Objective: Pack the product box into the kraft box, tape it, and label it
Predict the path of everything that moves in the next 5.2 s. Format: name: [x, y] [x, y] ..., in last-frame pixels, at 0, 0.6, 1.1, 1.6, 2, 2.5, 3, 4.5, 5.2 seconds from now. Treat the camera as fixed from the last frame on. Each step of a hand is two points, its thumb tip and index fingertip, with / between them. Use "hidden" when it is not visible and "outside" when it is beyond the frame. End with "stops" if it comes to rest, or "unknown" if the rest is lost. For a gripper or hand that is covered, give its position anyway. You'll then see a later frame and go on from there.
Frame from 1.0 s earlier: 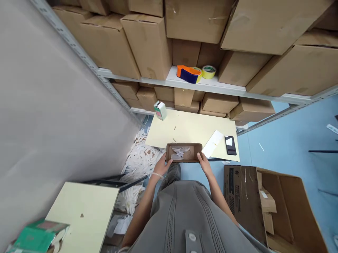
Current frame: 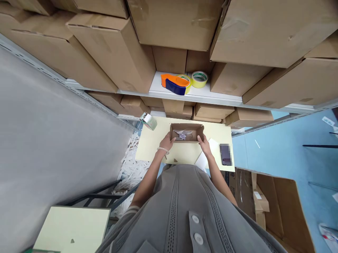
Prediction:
green and white product box: [149, 121] [149, 121] [150, 121] [150, 123] [152, 126] [184, 139] [185, 136] [182, 137] [182, 137]
left hand: [175, 138]/[170, 133] [168, 135]/[158, 129] [153, 118]/[146, 110] [151, 120]/[142, 113] [143, 124]/[131, 116] [172, 134]/[169, 131] [175, 131]/[173, 132] [175, 145]/[169, 134] [178, 145]/[179, 140]

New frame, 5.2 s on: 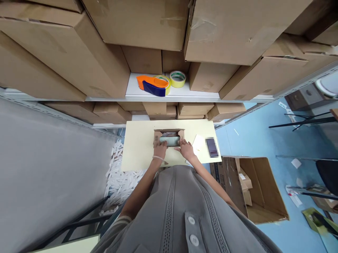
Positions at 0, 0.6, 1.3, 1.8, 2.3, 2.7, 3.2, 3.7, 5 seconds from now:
small kraft box: [169, 138] [167, 137] [165, 137] [166, 139] [165, 140] [163, 140] [163, 141] [165, 140] [157, 142]
left hand: [166, 148]/[167, 142] [156, 144]/[158, 141] [155, 140]/[157, 142] [156, 139]/[155, 139] [156, 137]/[151, 129] [156, 137]/[155, 130] [155, 138]/[156, 132] [158, 139]/[156, 131] [168, 146]/[170, 136]
right hand: [177, 147]/[179, 140] [179, 144]/[178, 141] [185, 139]/[183, 141] [183, 138]/[184, 141] [178, 138]/[183, 124] [171, 143]/[170, 127] [173, 144]/[170, 134] [173, 143]/[170, 135] [148, 83]/[155, 84]

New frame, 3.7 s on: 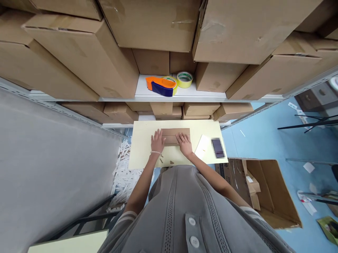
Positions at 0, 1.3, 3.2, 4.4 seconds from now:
orange and blue tape dispenser: [161, 86] [159, 83] [179, 132] [173, 134]
left hand: [165, 138]/[163, 130] [174, 145]/[176, 135] unknown
right hand: [179, 143]/[176, 135] [157, 84]/[163, 84] [184, 123]/[187, 131] [179, 125]/[181, 132]

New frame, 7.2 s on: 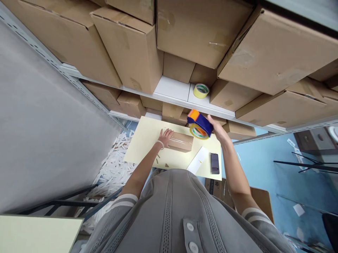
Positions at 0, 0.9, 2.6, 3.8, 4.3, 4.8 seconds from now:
small kraft box: [180, 141] [179, 141] [176, 145] [177, 141] [175, 141] [173, 148]
left hand: [168, 148]/[173, 132] [168, 148]/[173, 132] [162, 139]/[162, 140] unknown

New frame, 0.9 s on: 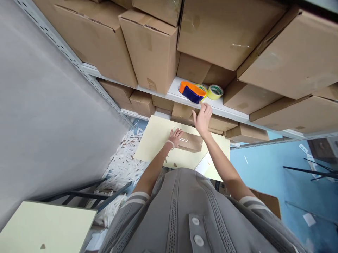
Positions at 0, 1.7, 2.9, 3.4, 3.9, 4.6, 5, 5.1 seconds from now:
small kraft box: [189, 141] [186, 145] [187, 141] [185, 142] [183, 148] [184, 140] stops
left hand: [178, 148]/[183, 132] [173, 139]/[172, 140] unknown
right hand: [194, 112]/[200, 104] [204, 148]/[203, 147] [204, 150]/[200, 148] [208, 145]/[204, 142] [201, 141]/[200, 144] [210, 170]/[208, 168] [206, 171]/[206, 170] [205, 171]/[205, 170]

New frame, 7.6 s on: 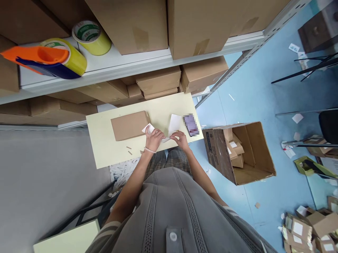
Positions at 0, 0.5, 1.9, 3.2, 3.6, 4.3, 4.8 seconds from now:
white label backing strip: [174, 126] [172, 127] [166, 127] stops
white shipping label: [151, 130] [142, 133] [83, 155] [84, 156] [86, 154] [94, 160] [101, 159]
left hand: [165, 136]/[165, 139] [148, 132]/[150, 135] [69, 152]/[82, 144] [70, 152]/[80, 144] [74, 149]/[85, 141] [89, 158]/[101, 156] [101, 156]/[109, 155]
right hand: [170, 136]/[169, 139] [172, 135]/[171, 135] [99, 158]/[104, 158] [104, 160]/[102, 159] [104, 159]/[105, 160] [94, 159]/[101, 157] [103, 157]/[107, 156]

